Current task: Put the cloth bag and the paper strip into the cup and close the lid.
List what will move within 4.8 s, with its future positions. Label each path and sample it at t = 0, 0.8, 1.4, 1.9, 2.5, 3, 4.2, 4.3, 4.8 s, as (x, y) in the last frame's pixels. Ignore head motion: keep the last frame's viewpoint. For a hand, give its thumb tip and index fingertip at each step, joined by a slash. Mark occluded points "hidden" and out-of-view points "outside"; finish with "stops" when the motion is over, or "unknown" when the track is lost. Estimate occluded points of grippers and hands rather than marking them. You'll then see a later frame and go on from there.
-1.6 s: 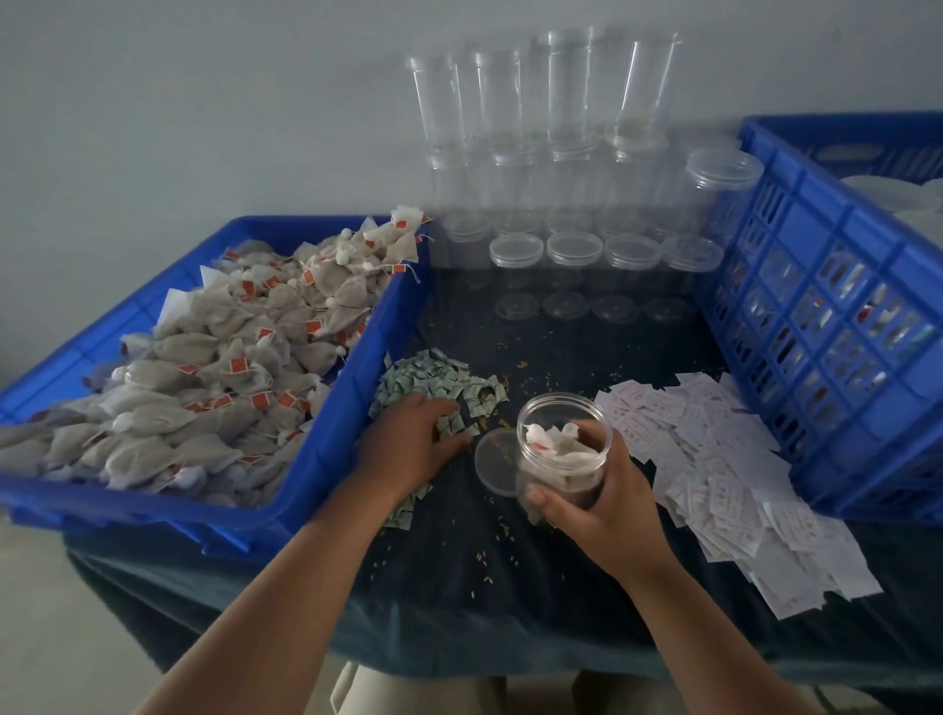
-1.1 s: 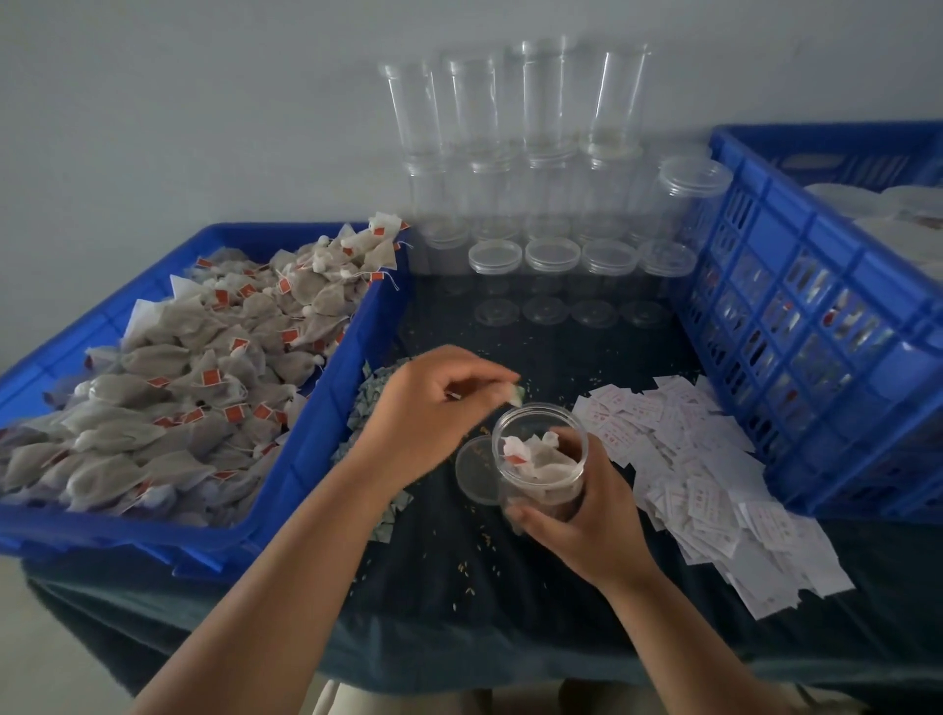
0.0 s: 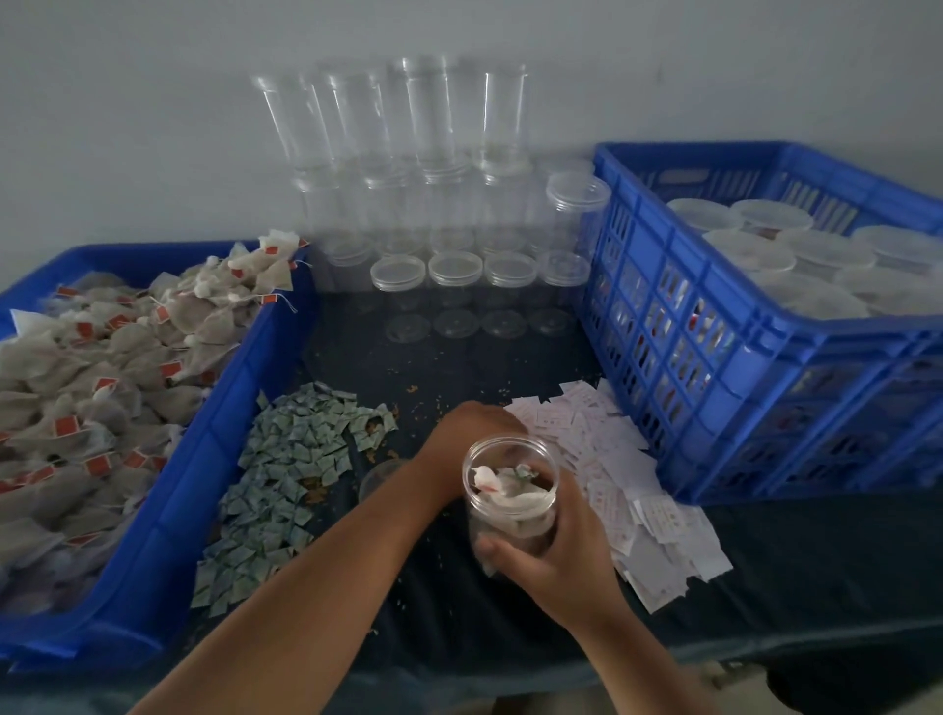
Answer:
clear plastic cup, pre-filled: (511, 509) (510, 509) (496, 518) (486, 507) (481, 510) (461, 562) (473, 523) (482, 515) (493, 504)
clear round lid: (383, 481) (383, 481) (383, 481) (402, 477) (464, 472) (454, 519) (460, 495) (469, 491) (490, 474)
small green sachet: (523, 473) (521, 474) (508, 483) (497, 475) hidden hidden hidden hidden hidden
white paper strip: hidden (490, 398) (504, 511) (493, 494) hidden hidden hidden hidden hidden
left hand: (515, 448)/(509, 456) (483, 391)/(485, 389) (427, 423)/(438, 405) (409, 451)/(406, 448) (526, 535)/(499, 424) (499, 523)/(496, 517) (518, 552)/(477, 419) (542, 540)/(484, 419) (539, 517)/(489, 404)
right hand: (475, 537)/(517, 459) (477, 543)/(520, 467) (460, 564)/(504, 477) (452, 549)/(491, 472) (430, 544)/(457, 472) (429, 566)/(446, 494) (428, 559)/(458, 472) (429, 568)/(454, 475) (450, 543)/(480, 465)

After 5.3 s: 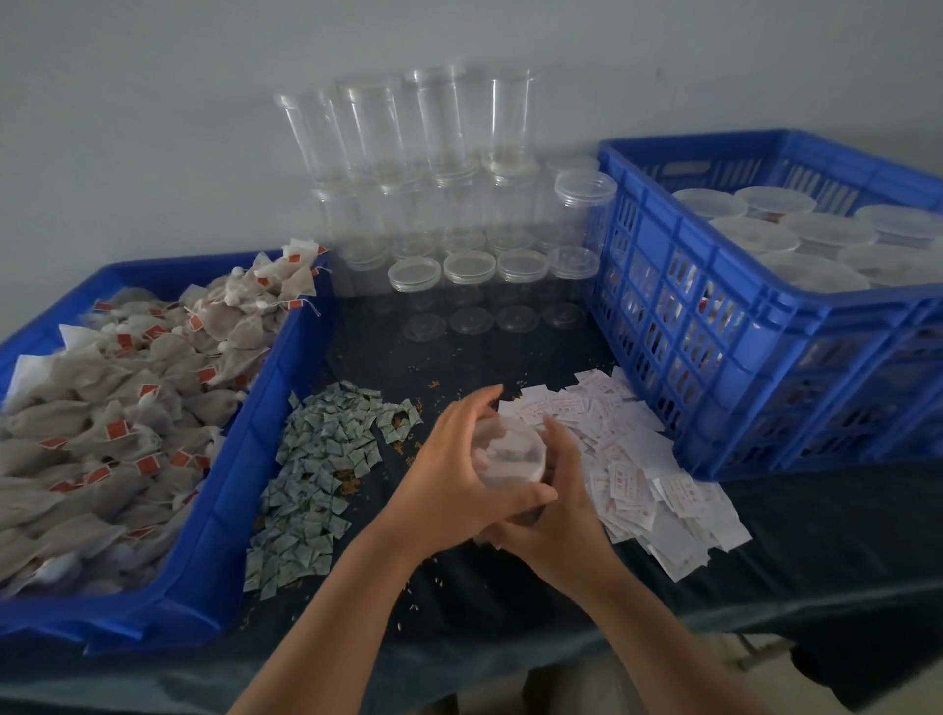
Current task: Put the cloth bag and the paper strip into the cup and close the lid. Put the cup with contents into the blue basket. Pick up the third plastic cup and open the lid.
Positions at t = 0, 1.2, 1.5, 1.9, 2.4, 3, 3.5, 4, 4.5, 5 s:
clear plastic cup, pre-filled: (508, 479) (891, 98) (837, 183) (821, 212) (833, 208) stops
clear round lid: (507, 450) (915, 43) (841, 158) (824, 192) (838, 192) stops
clear plastic cup: (579, 224) (579, 224) (579, 224) (579, 224) (579, 224) (579, 224) (582, 224) (523, 402) (527, 452) (521, 440)
clear round lid: (585, 184) (585, 184) (585, 184) (585, 184) (585, 184) (585, 184) (589, 181) (526, 370) (522, 422) (513, 417)
left hand: (559, 499)/(510, 385) (817, 269)/(764, 279) (821, 259)/(765, 276) (821, 258)/(762, 275) (746, 225)/(755, 227) (507, 448)/(487, 426) (505, 445)/(483, 434) (456, 426)/(470, 429) (558, 457)/(549, 385) (546, 412)/(519, 393)
right hand: (473, 527)/(532, 420) (859, 95)/(919, 8) (805, 187)/(840, 146) (797, 184)/(830, 152) (708, 199)/(702, 188) (544, 237)/(587, 196) (557, 207)/(601, 209) (489, 423)/(533, 369) (481, 472)/(521, 406) (460, 471)/(496, 404)

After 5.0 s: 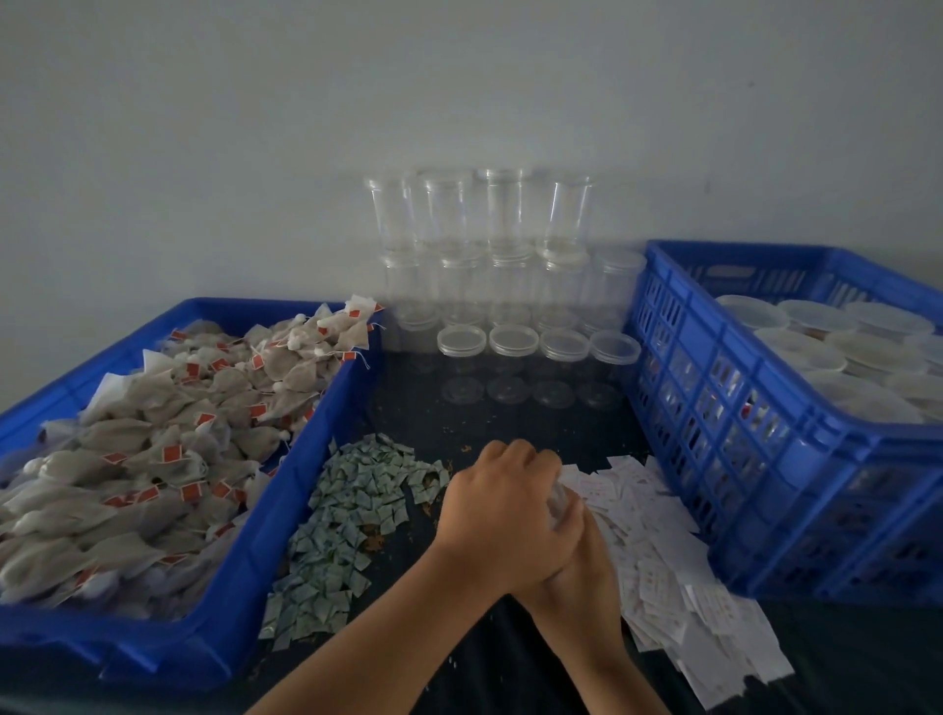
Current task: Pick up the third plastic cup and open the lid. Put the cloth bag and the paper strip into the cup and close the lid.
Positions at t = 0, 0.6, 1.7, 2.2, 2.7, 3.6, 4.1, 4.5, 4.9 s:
clear plastic cup: (554, 523) (534, 562) (532, 551) (543, 564) (531, 547) (518, 546) (512, 558) (515, 550) (515, 550)
clear round lid: (550, 500) (529, 539) (439, 562) stops
bunch of white cloth tea bags: hidden hidden hidden hidden hidden (242, 399) (514, 495) (523, 522) (511, 556)
left hand: (584, 499)/(556, 474) (540, 577)/(574, 502) (303, 383)/(317, 379) (336, 366)/(336, 314) (331, 373)/(317, 349) (255, 367)/(239, 395) (556, 497)/(510, 481) (526, 491)/(525, 436) (348, 392)/(379, 383)
right hand: (491, 546)/(532, 482) (488, 578)/(527, 498) (480, 597)/(528, 506) outside/(414, 633) (479, 634)/(511, 515) (481, 608)/(525, 504) (472, 597)/(520, 502) (484, 592)/(530, 498) (480, 600)/(521, 505)

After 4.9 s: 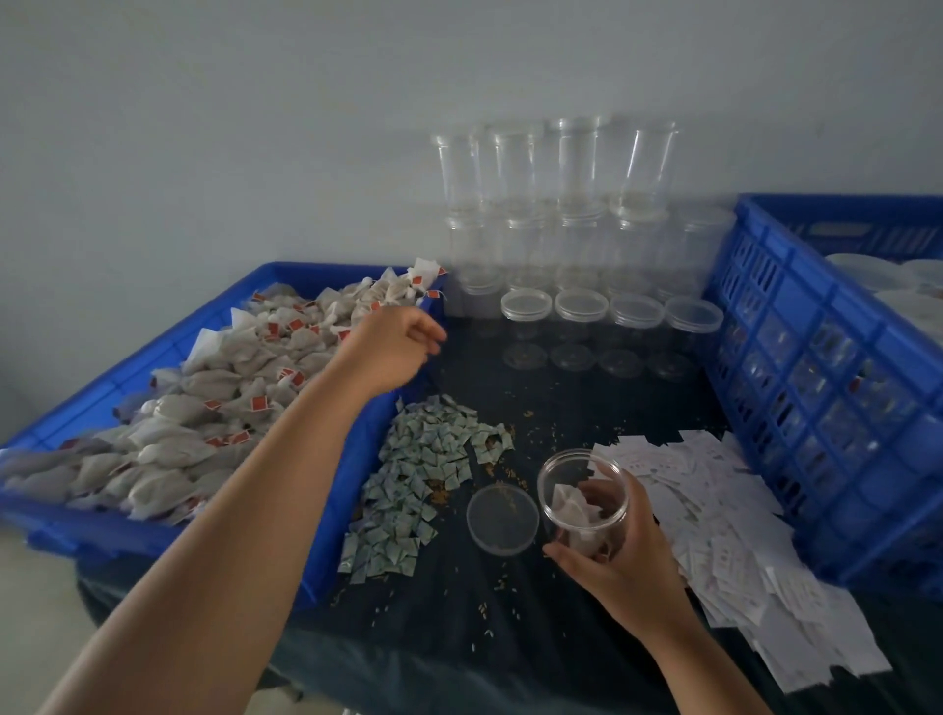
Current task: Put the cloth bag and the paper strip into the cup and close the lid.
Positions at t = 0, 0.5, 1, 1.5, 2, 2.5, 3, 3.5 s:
bunch of white cloth tea bags: hidden hidden (353, 347) (559, 432) (568, 444) (582, 494) (603, 506) (599, 504)
left hand: (416, 349)/(447, 342) (344, 420)/(360, 417) (343, 315)/(345, 298) (561, 402)/(557, 402) (571, 442)/(588, 401) (566, 436)/(605, 413) (587, 490)/(614, 497) (577, 465)/(586, 500)
right hand: (545, 556)/(589, 468) (545, 559)/(587, 469) (546, 558)/(585, 477) (545, 546)/(593, 461) (547, 542)/(592, 461) (547, 537)/(599, 459) (548, 540)/(593, 460) (547, 548)/(595, 461)

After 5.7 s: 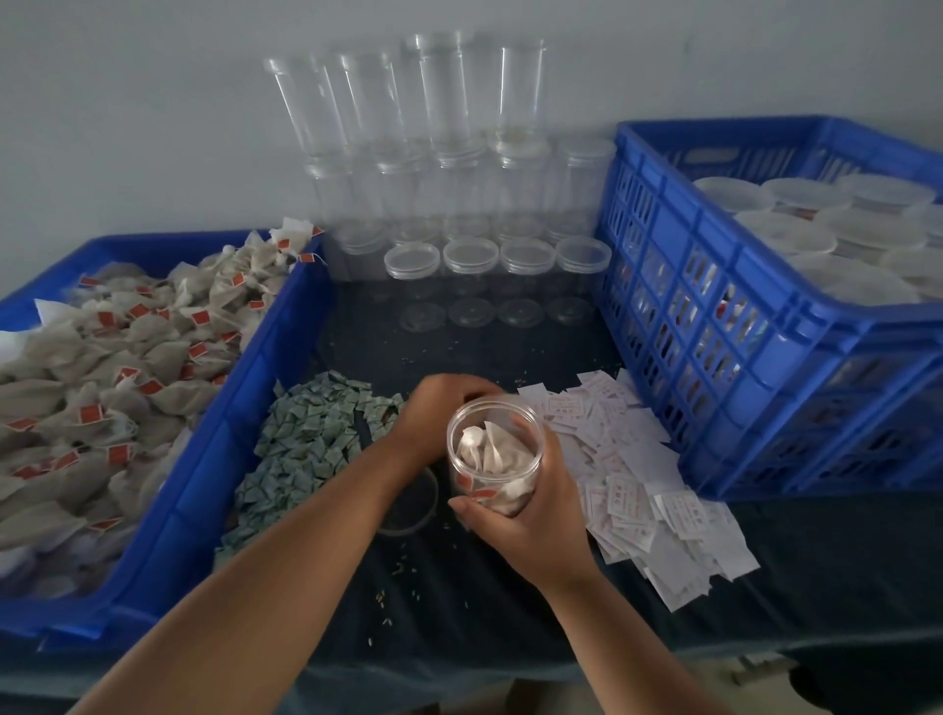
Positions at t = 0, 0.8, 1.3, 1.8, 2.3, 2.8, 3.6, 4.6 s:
clear plastic cup: (495, 461) (488, 468) (484, 471) (467, 483) (489, 495) (501, 478) (500, 484) (474, 509)
clear round lid: (405, 501) (405, 501) (405, 501) (394, 411) (463, 460) (486, 452) (485, 456) (470, 461)
bunch of white cloth tea bags: (494, 451) (492, 464) (490, 463) (473, 475) hidden hidden hidden hidden
white paper strip: hidden (480, 454) (476, 459) (461, 477) hidden hidden hidden hidden
left hand: (493, 408)/(503, 402) (459, 437)/(478, 438) (407, 406)/(403, 387) (414, 398)/(401, 415) (539, 514)/(500, 438) (523, 469)/(533, 413) (542, 450)/(502, 415) (503, 489)/(519, 408)
right hand: (450, 496)/(503, 414) (444, 507)/(501, 420) (443, 513)/(497, 421) (430, 531)/(475, 429) (436, 524)/(465, 453) (442, 512)/(477, 435) (447, 504)/(463, 446) (438, 520)/(462, 452)

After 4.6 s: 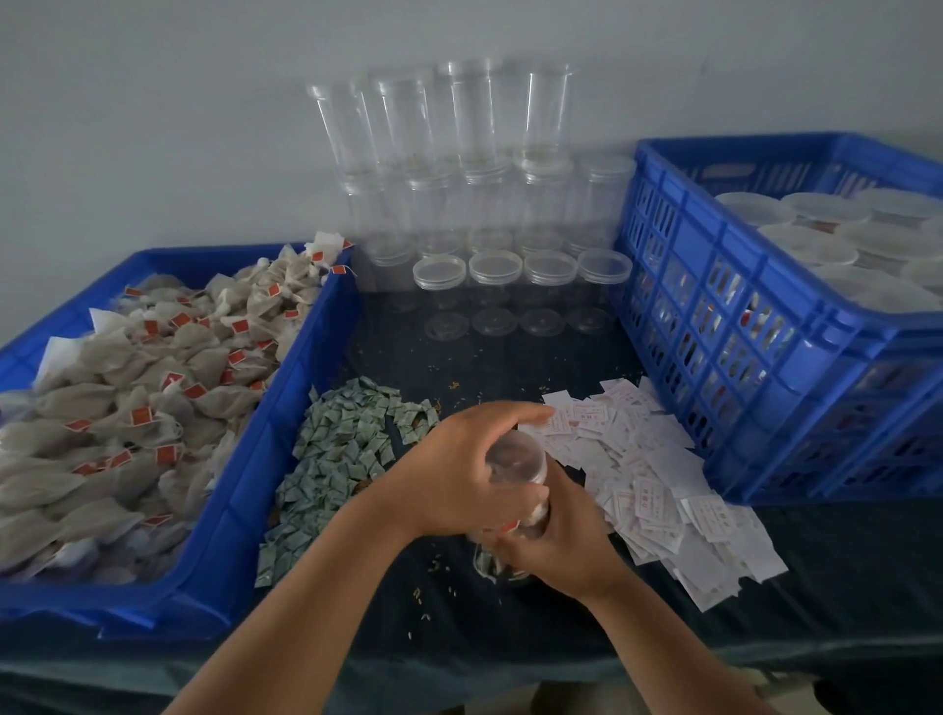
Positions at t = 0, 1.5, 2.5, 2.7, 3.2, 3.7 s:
clear plastic cup: (510, 509) (519, 494) (506, 492) (506, 486) (821, 275) (891, 105)
clear round lid: (510, 460) (514, 460) (506, 458) (515, 441) (931, 205) (940, 18)
bunch of white cloth tea bags: hidden hidden hidden (511, 458) (856, 247) (903, 94)
white paper strip: hidden hidden hidden hidden (809, 248) (865, 99)
left hand: (541, 487)/(554, 411) (574, 473)/(529, 417) (543, 495)/(494, 416) (534, 449)/(506, 404) (728, 152)/(742, 176) (849, 224)/(776, 258)
right hand: (475, 518)/(497, 454) (481, 526)/(493, 453) (475, 530)/(522, 414) (485, 518)/(519, 416) (883, 244)/(899, 164) (892, 51)/outside

